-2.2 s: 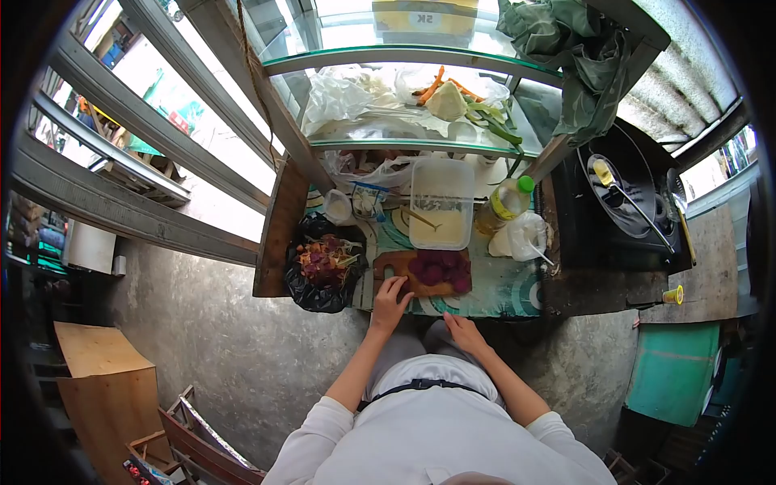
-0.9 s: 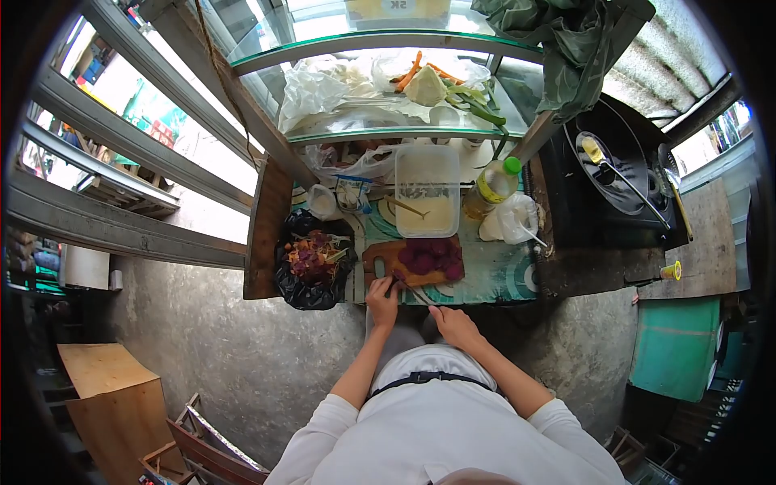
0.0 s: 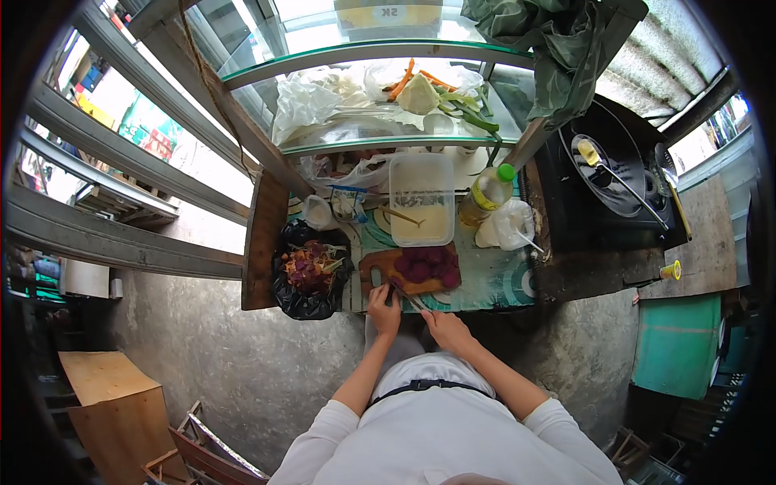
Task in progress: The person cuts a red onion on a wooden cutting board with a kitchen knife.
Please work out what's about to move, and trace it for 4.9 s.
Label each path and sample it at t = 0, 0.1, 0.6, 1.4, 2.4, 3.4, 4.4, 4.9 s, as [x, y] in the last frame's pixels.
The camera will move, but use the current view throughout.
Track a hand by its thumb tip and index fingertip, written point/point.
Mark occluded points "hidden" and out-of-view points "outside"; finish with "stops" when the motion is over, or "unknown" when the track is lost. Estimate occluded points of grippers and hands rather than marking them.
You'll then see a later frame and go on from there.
right hand: [425, 312]/[434, 323] [426, 311]/[435, 323] [432, 311]/[436, 321] [428, 311]/[433, 325] [425, 307]/[433, 321] [426, 302]/[434, 320] [418, 301]/[431, 320] [420, 294]/[433, 318]

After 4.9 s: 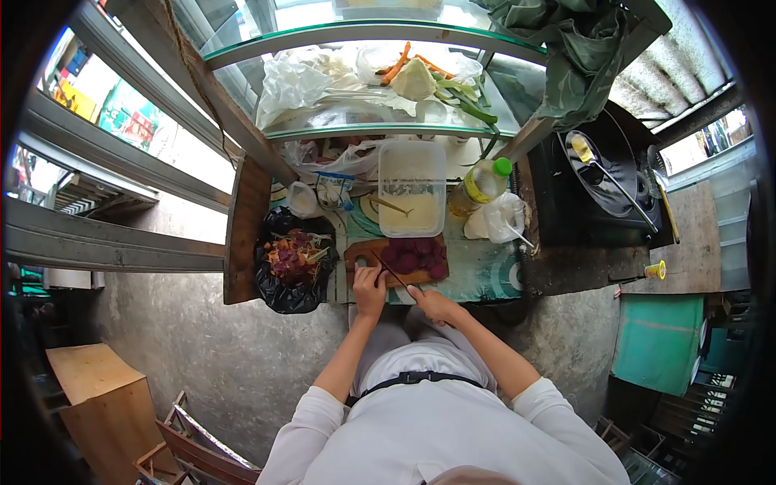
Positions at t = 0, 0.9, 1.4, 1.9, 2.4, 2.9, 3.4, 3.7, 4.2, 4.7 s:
kitchen knife: [398, 279] [394, 279] [413, 296] [441, 306] [341, 257] [346, 248] stops
left hand: [384, 273]/[381, 266] [382, 270]/[376, 263] [386, 278]/[379, 264] [378, 280]/[370, 267] [352, 290]/[343, 276] [389, 273]/[378, 248] [426, 266]/[402, 238] [412, 268]/[406, 242] [397, 259]/[398, 245] [387, 257]/[390, 243]
right hand: [408, 287]/[420, 311] [406, 291]/[416, 314] [424, 302]/[431, 322] [441, 317]/[450, 315] [358, 290]/[363, 270] [438, 276]/[448, 257] [437, 264]/[441, 240] [438, 266]/[439, 240] [435, 265]/[438, 240] [419, 259]/[428, 240]

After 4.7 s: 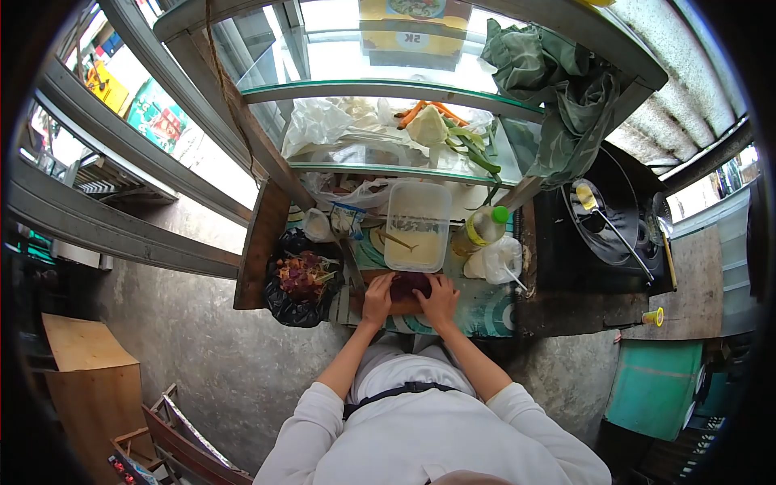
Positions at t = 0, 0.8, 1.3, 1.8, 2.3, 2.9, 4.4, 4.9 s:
round purple vegetable slice: hidden hidden hidden hidden hidden [413, 268] [400, 256] [400, 256]
right hand: [418, 292]/[428, 275] [423, 290]/[422, 281] [416, 291]/[410, 277] [417, 285]/[417, 278] [428, 256]/[429, 250] [419, 271]/[421, 266] [407, 280]/[405, 273] [413, 270]/[414, 266]

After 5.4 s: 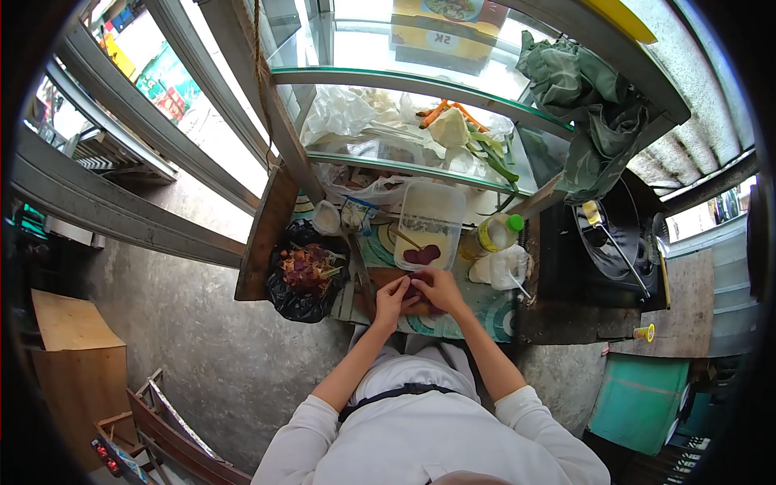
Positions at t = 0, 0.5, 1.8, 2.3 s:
left hand: [407, 279]/[411, 276] [401, 274]/[402, 268] [391, 294]/[388, 282] [397, 305]/[394, 288]
right hand: [416, 279]/[418, 269] [411, 289]/[414, 273] [429, 276]/[434, 266] [413, 295]/[414, 280]

